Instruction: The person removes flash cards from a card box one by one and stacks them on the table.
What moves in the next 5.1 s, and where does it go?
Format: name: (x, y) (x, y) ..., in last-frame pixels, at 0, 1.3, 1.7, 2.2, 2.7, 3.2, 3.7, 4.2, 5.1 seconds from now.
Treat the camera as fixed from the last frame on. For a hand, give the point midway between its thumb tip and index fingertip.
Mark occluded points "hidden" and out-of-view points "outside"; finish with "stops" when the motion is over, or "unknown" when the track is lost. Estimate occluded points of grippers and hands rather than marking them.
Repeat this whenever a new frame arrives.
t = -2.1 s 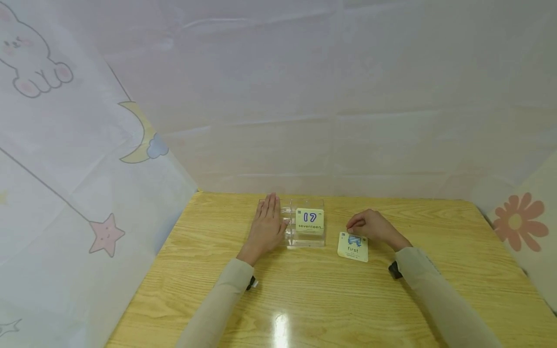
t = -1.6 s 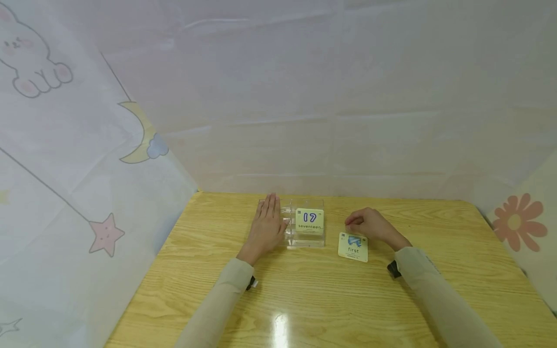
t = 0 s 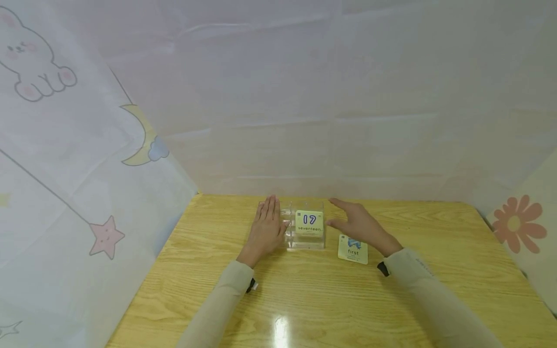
right hand: (334, 212) (315, 221) (311, 223) stops

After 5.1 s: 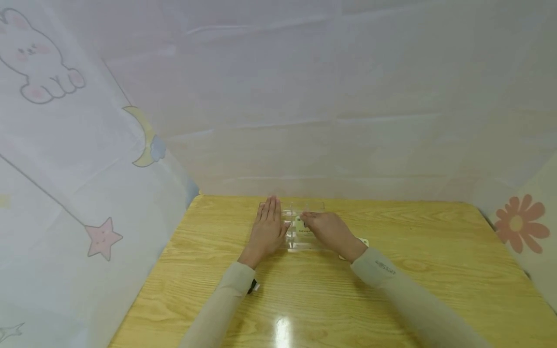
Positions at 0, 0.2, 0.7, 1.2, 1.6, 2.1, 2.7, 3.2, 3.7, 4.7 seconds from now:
flash card '17 seventeen': (304, 227) (304, 227) (304, 227) (306, 227) (306, 227) (306, 227) (308, 226) (310, 222) (310, 219) (312, 214)
right hand: (310, 222) (310, 221) (309, 222) (309, 222) (308, 221) (308, 221) (308, 219) (311, 215) (313, 209) (317, 204)

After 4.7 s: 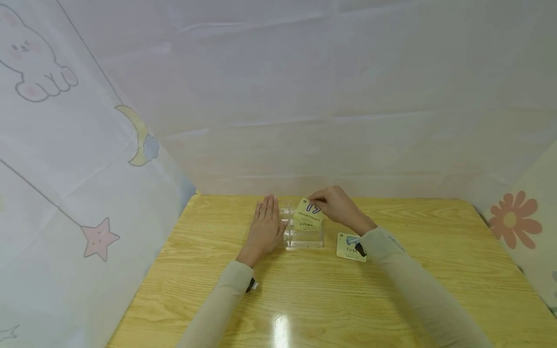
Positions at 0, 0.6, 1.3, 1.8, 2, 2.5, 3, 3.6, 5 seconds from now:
flash card '17 seventeen': (310, 213) (314, 214) (324, 220) (334, 225) (336, 227) (340, 231) (346, 236) (349, 240) (352, 245)
right hand: (315, 203) (320, 203) (331, 207) (340, 211) (343, 213) (347, 217) (350, 222) (353, 227) (354, 232)

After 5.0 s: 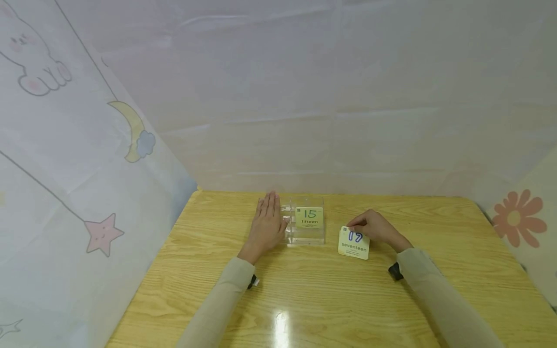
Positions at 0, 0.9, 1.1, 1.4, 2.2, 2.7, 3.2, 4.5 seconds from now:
right hand: (356, 230) (354, 228) (354, 227) (355, 225) (350, 218) (346, 215) (341, 213) (326, 213)

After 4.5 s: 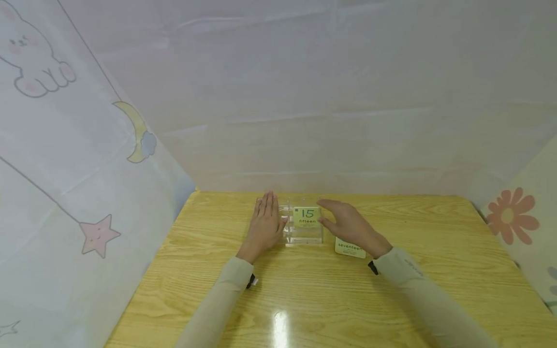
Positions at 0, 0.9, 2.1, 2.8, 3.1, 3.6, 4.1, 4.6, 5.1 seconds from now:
right hand: (323, 212) (316, 216) (310, 220) (310, 218) (311, 217) (312, 216) (311, 217) (311, 221) (309, 223)

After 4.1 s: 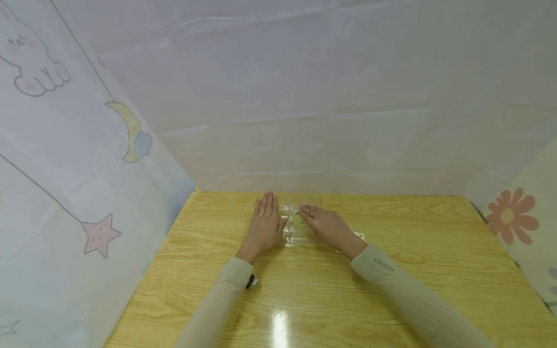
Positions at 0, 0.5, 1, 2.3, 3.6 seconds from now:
flash card '15 fifteen': (302, 220) (303, 223) (304, 226) (309, 213) (312, 206)
right hand: (311, 217) (311, 221) (309, 223) (313, 203) (321, 194)

